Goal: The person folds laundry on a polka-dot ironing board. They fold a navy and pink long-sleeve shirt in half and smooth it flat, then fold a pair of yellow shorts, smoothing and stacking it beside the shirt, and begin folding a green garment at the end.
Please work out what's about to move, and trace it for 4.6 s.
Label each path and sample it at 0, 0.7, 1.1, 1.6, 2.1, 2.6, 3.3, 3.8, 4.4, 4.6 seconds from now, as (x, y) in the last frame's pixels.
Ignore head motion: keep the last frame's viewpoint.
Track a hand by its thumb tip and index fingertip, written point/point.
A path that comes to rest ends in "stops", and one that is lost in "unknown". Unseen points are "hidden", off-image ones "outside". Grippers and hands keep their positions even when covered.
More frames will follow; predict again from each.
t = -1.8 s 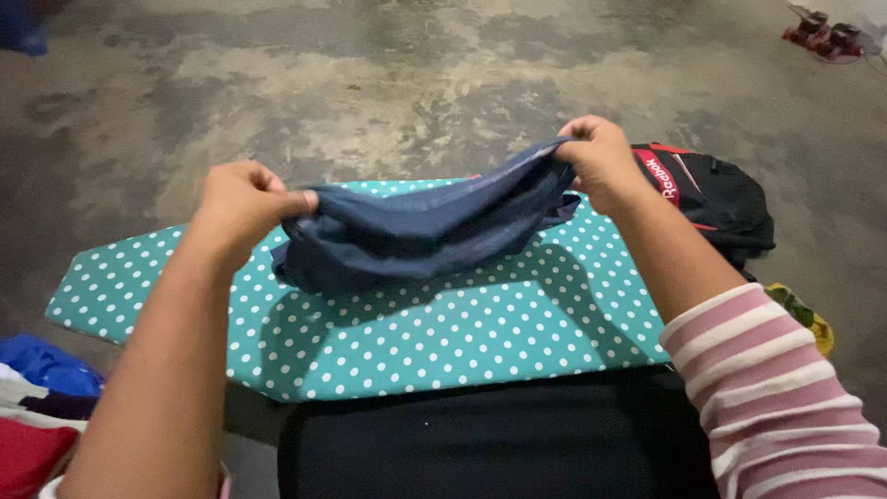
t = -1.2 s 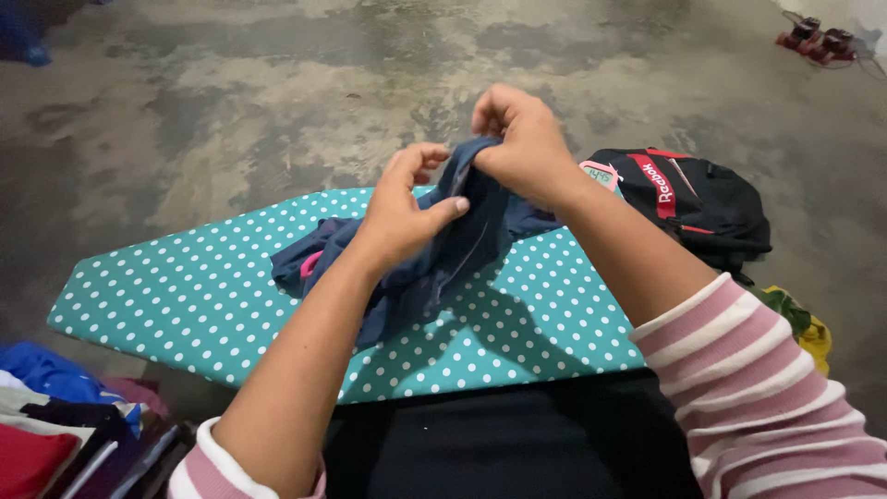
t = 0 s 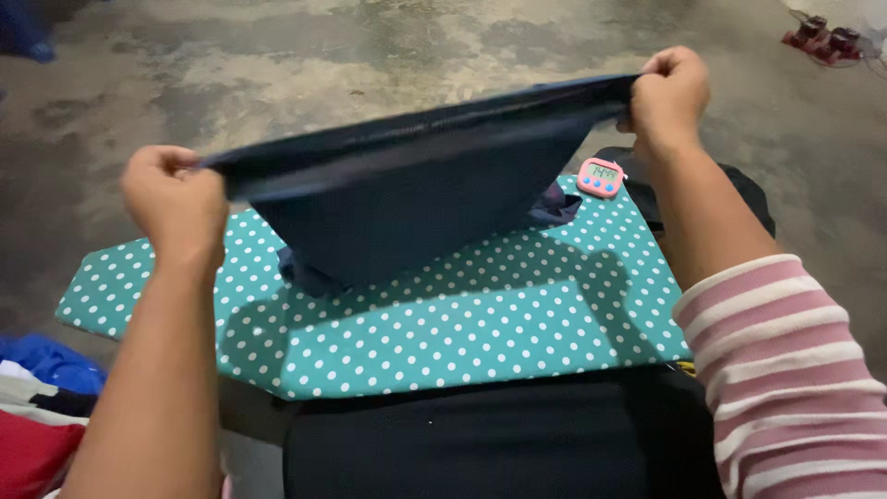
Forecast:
navy and pink shirt: (416, 194) (410, 215) (397, 48) (424, 223) (408, 214) (442, 223) (399, 160) (416, 253) (418, 253) (420, 247)
left hand: (203, 171)/(195, 152) (243, 116)/(255, 112) (143, 86)/(130, 26) (311, 210)/(320, 183) (430, 247)/(435, 193) (345, 272)/(346, 252) (130, 117)/(127, 112) (248, 181)/(253, 153) (293, 251)/(287, 257) (264, 219)/(268, 220)
right hand: (648, 90)/(644, 70) (569, 123)/(547, 114) (632, 42)/(611, 9) (531, 190)/(521, 169) (440, 236)/(421, 215) (554, 196)/(554, 174) (634, 107)/(644, 85) (573, 167)/(562, 166) (543, 212)/(544, 212) (579, 178)/(577, 174)

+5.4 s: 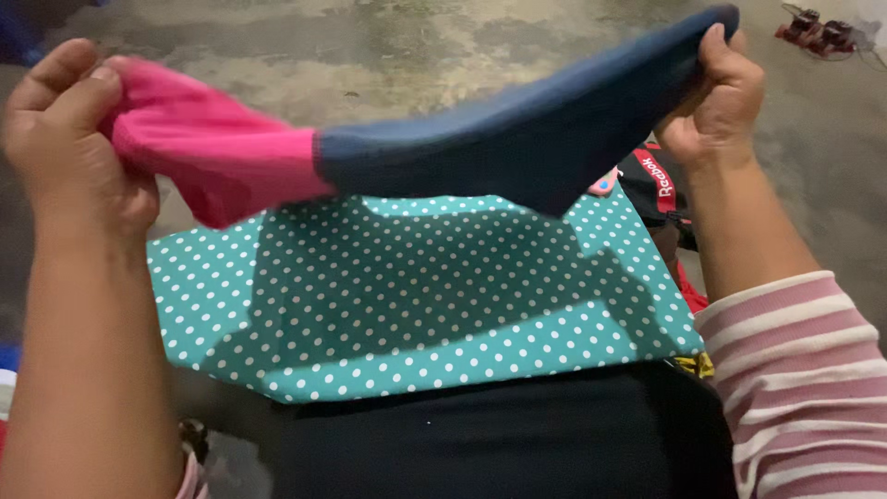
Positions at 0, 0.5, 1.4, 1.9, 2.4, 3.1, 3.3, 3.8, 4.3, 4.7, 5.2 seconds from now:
navy and pink shirt: (409, 152) (419, 275) (385, 29) (411, 236) (418, 232) (417, 247) (421, 248) (430, 247) stops
left hand: (110, 83)/(81, 54) (261, 262)/(246, 291) (161, 65)/(165, 67) (251, 268)/(240, 272) (250, 245)/(240, 251) (287, 256)/(263, 240) (316, 261)/(293, 226) (302, 242)/(305, 230) (276, 286)/(286, 282) (292, 253)/(290, 259) (309, 272)/(305, 258)
right hand: (717, 21)/(707, 16) (579, 166)/(578, 166) unknown

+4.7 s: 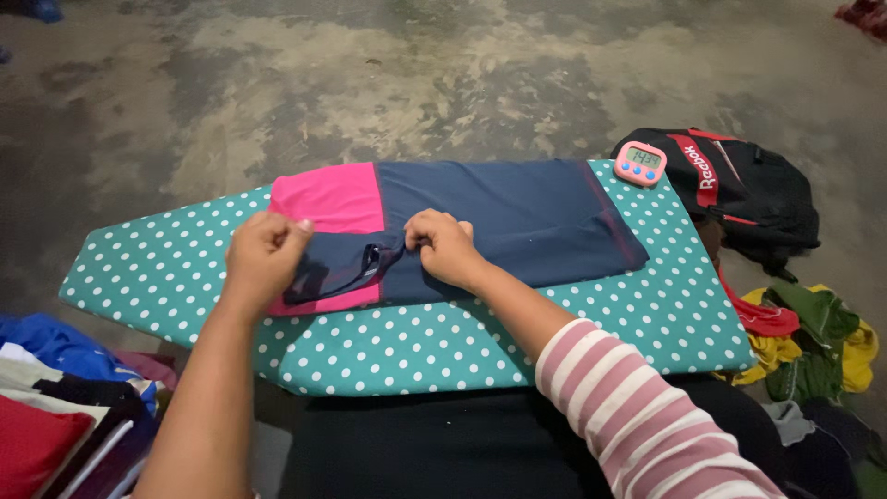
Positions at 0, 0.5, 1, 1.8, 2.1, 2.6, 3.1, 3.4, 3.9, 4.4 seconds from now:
navy and pink shirt: (450, 233) (448, 233) (438, 226) (439, 228) (438, 231) (443, 243) stops
left hand: (306, 232)/(305, 239) (324, 252)/(320, 238) (288, 214)/(289, 205) (305, 231)/(274, 241) (303, 241)/(273, 249) (304, 261)/(261, 260) (342, 192)/(322, 177) (335, 195)/(290, 175) (311, 166)/(310, 185) (296, 196)/(290, 185)
right hand: (427, 246)/(413, 248) (527, 250)/(528, 231) (596, 197)/(597, 188) (595, 211)/(612, 209) (600, 227)/(618, 223) (611, 254)/(634, 237) (562, 185)/(574, 167) (566, 178)/(592, 154) (568, 172)/(582, 159) (594, 188)/(594, 167)

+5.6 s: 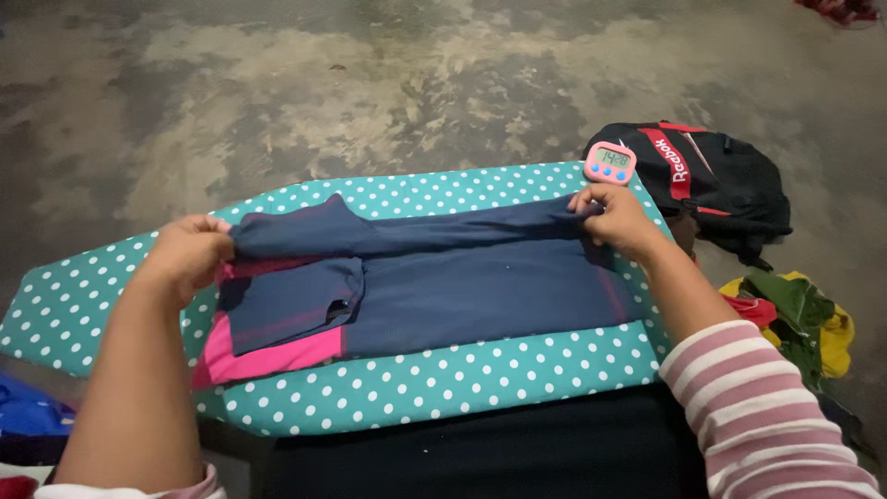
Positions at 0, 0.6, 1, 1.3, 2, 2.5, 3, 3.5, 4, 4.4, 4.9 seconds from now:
navy and pink shirt: (416, 284) (416, 283) (422, 283) (421, 285) (418, 283) (418, 283) (410, 277) (371, 285) (369, 276) (366, 277) (446, 256)
left hand: (233, 244)/(232, 232) (257, 235)/(247, 243) (268, 236)/(251, 237) (256, 244)/(234, 224) (369, 254)/(346, 227) (369, 253)/(343, 225) (368, 250)/(339, 222) (430, 231)/(442, 245) (409, 237)/(409, 222) (393, 250)/(387, 231) (468, 237)/(462, 217)
right hand: (584, 228)/(579, 212) (513, 205)/(520, 203) (368, 232)/(376, 206) (371, 249)/(361, 244) (422, 242)/(445, 213) (539, 220)/(570, 199) (556, 219)/(577, 205) (451, 233)/(455, 184) (472, 217)/(478, 190) (457, 233)/(454, 227) (533, 212)/(533, 196)

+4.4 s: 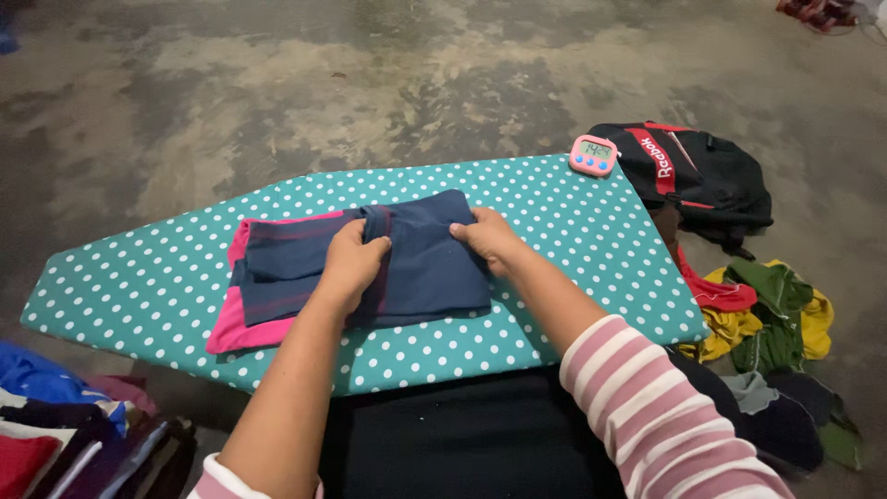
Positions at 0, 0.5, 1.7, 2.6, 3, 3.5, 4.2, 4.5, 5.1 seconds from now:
navy and pink shirt: (363, 269) (439, 247) (413, 252) (411, 257) (410, 271) (405, 268) (326, 262) (263, 275) (77, 350)
left hand: (388, 241)/(382, 224) (459, 230)/(454, 211) (348, 226)/(331, 220) (367, 227)/(352, 200) (351, 223)/(315, 221) (369, 236)/(343, 220) (277, 236)/(256, 219) (201, 253)/(173, 235) outside
right hand: (450, 227)/(447, 222) (521, 206)/(522, 192) (439, 241)/(445, 206) (438, 223)/(449, 203) (454, 245)/(475, 258) (428, 237)/(455, 223) (360, 219)/(366, 201) (300, 231)/(301, 212) (142, 294)/(118, 267)

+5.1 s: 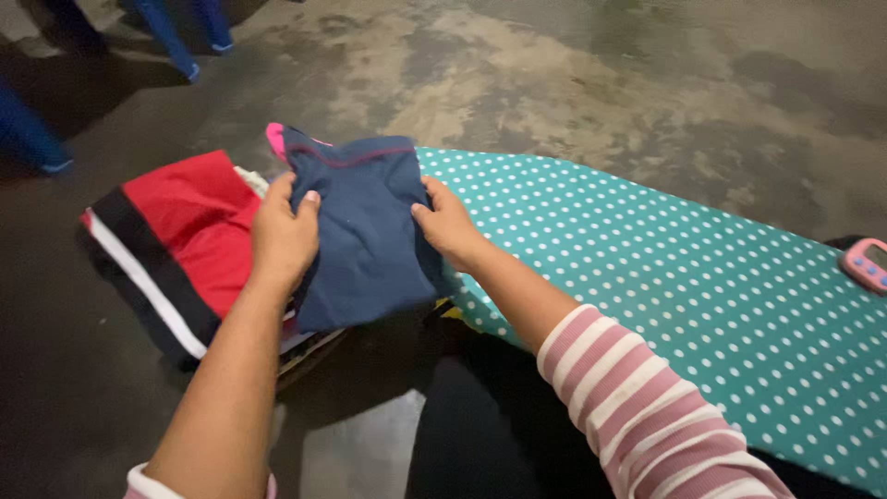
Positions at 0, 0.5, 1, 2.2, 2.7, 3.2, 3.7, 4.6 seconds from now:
navy and pink shirt: (363, 229) (166, 166) (193, 249) (225, 253) (225, 253) (186, 264) (199, 254) (189, 261)
left hand: (312, 194)/(293, 175) (101, 159)/(63, 139) (160, 213)/(92, 169) (224, 233)/(185, 203) (223, 247)/(183, 215) (206, 244)/(158, 222) (217, 232)/(173, 210) (379, 213)/(354, 181)
right hand: (412, 208)/(404, 181) (267, 139)/(257, 87) (224, 226)/(210, 182) (250, 251)/(242, 218) (271, 236)/(323, 220) (252, 261)/(281, 223) (261, 248)/(294, 210) (401, 220)/(417, 189)

